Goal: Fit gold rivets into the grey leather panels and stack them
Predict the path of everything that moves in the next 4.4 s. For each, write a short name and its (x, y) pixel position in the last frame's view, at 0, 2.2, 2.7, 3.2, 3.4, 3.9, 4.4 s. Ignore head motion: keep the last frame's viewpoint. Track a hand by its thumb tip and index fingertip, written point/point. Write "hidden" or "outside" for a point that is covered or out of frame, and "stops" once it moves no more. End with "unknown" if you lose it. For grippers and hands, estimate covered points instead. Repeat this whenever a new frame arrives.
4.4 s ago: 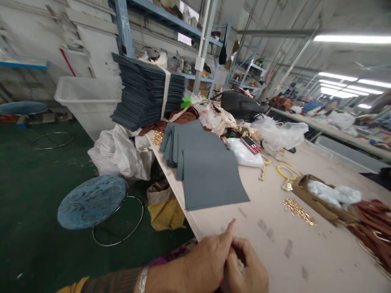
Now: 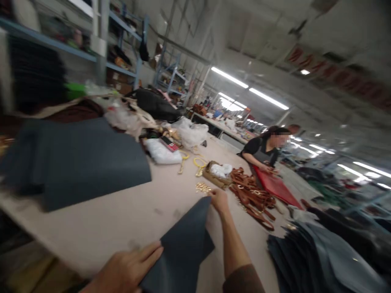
grey leather panel: (180, 248) (225, 235) (356, 264) (315, 252) hidden hidden hidden
grey leather panel: (95, 163) (95, 163) (95, 163) (95, 163) (95, 163) (95, 163) (108, 237)
right hand: (205, 189)/(207, 189) (247, 218)/(245, 206) outside (223, 282)/(221, 266) (160, 289)/(149, 279) unknown

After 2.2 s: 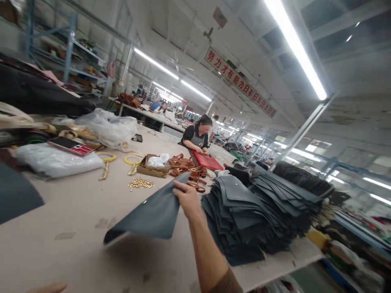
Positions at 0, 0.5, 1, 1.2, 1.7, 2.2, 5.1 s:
grey leather panel: (151, 213) (236, 189) (205, 192) hidden hidden hidden hidden
grey leather panel: (15, 194) (15, 194) (15, 194) (15, 194) (15, 194) outside (107, 259)
right hand: (174, 191)/(174, 183) (253, 189)/(258, 192) (150, 249)/(151, 239) outside unknown

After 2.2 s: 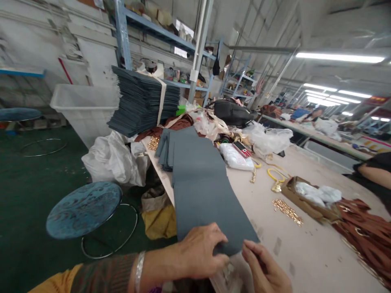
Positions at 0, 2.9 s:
grey leather panel: (211, 213) (262, 263)
left hand: (222, 258)/(225, 245) (223, 278)/(239, 257)

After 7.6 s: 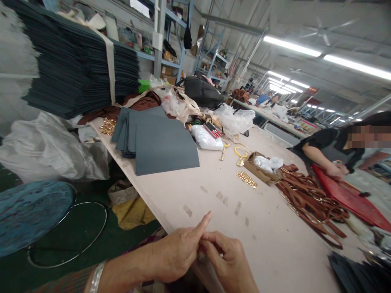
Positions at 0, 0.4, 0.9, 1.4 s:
grey leather panel: (165, 146) (165, 146) (165, 146) (185, 204)
left hand: (196, 251)/(208, 215) (196, 247)/(207, 213) (178, 186)/(186, 171) (189, 253)/(196, 237)
right hand: (205, 246)/(194, 245) (203, 237)/(195, 238) unknown

